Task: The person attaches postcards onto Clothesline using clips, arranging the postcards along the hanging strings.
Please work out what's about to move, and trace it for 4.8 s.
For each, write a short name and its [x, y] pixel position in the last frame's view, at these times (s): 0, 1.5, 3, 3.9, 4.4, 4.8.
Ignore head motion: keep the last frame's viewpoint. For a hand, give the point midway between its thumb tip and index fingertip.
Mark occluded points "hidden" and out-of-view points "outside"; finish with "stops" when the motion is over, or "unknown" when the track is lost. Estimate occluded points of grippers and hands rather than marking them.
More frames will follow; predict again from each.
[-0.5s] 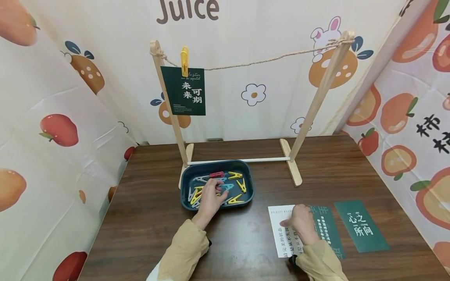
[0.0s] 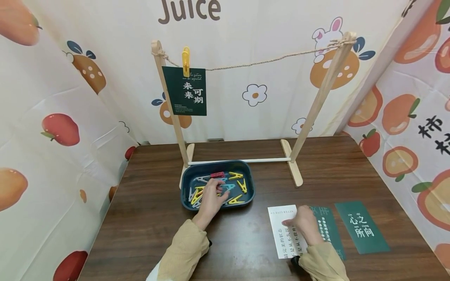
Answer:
white postcard with black text: [286, 231] [286, 215] [261, 153] [251, 127] [246, 116] [243, 110]
light blue clip: [227, 187] [235, 179] [229, 134] [230, 98] [230, 84] [227, 76]
left hand: [227, 190] [236, 180] [232, 134] [235, 98] [234, 82] [231, 70]
right hand: [293, 221] [298, 204] [278, 146] [267, 118] [262, 106] [259, 98]

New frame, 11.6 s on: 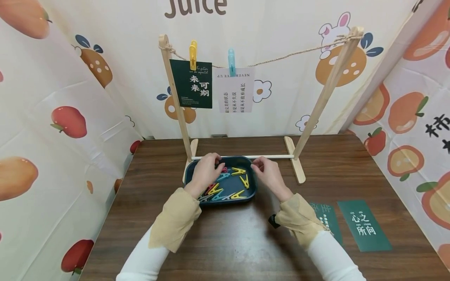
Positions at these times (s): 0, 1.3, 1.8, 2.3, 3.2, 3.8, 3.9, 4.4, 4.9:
light blue clip: [217, 197] hidden hidden hidden hidden [226, 177] [226, 178] [229, 176] [235, 177]
left hand: [223, 163] [224, 195] [225, 195] [227, 194] [228, 192] [228, 183] [229, 181] [233, 177] [237, 178]
right hand: [253, 165] [255, 176] [255, 177] [255, 176] [265, 177] [288, 187] [294, 189] [315, 203] [327, 215]

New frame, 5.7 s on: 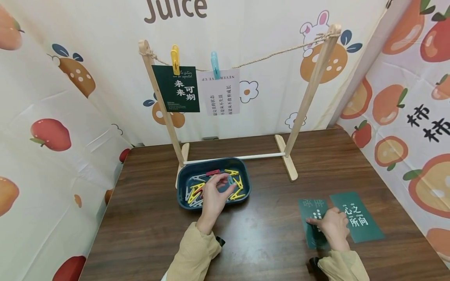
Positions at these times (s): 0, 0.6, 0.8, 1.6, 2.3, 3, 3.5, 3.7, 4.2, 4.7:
green postcard with two columns of small text: [316, 223] [314, 223] [314, 222] hidden [297, 186] [284, 155] [276, 142] [274, 136] [270, 120] [268, 107]
light blue clip: [231, 181] [233, 181] [234, 180] [237, 163] [244, 141] [251, 122] [253, 107] [254, 98] [257, 74] [257, 57]
left hand: [234, 181] [236, 181] [237, 181] [241, 163] [250, 142] [256, 123] [258, 101] [258, 90] [262, 63] [261, 44]

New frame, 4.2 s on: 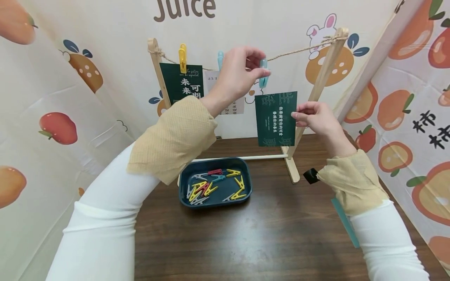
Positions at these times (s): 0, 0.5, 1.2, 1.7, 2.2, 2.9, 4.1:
green postcard with two columns of small text: [276, 119] [274, 107] [270, 94] [269, 93] [268, 91] stops
light blue clip: [264, 74] [264, 58] [262, 44] [265, 45] [268, 45] [270, 53] [272, 59]
left hand: [269, 64] [269, 45] [266, 28] [268, 30] [269, 29] [273, 35] [276, 44]
right hand: [295, 113] [293, 100] [289, 87] [288, 85] stops

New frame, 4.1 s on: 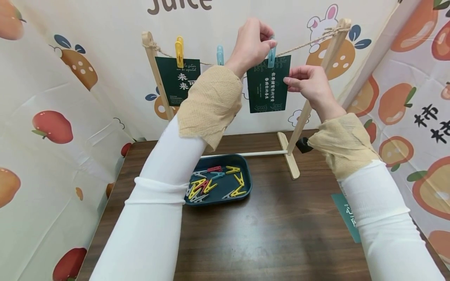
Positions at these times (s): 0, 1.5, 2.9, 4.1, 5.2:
left hand: [276, 37] [267, 27] [229, 132] [236, 178] [242, 192]
right hand: [287, 77] [293, 81] [264, 144] [250, 176] [249, 178]

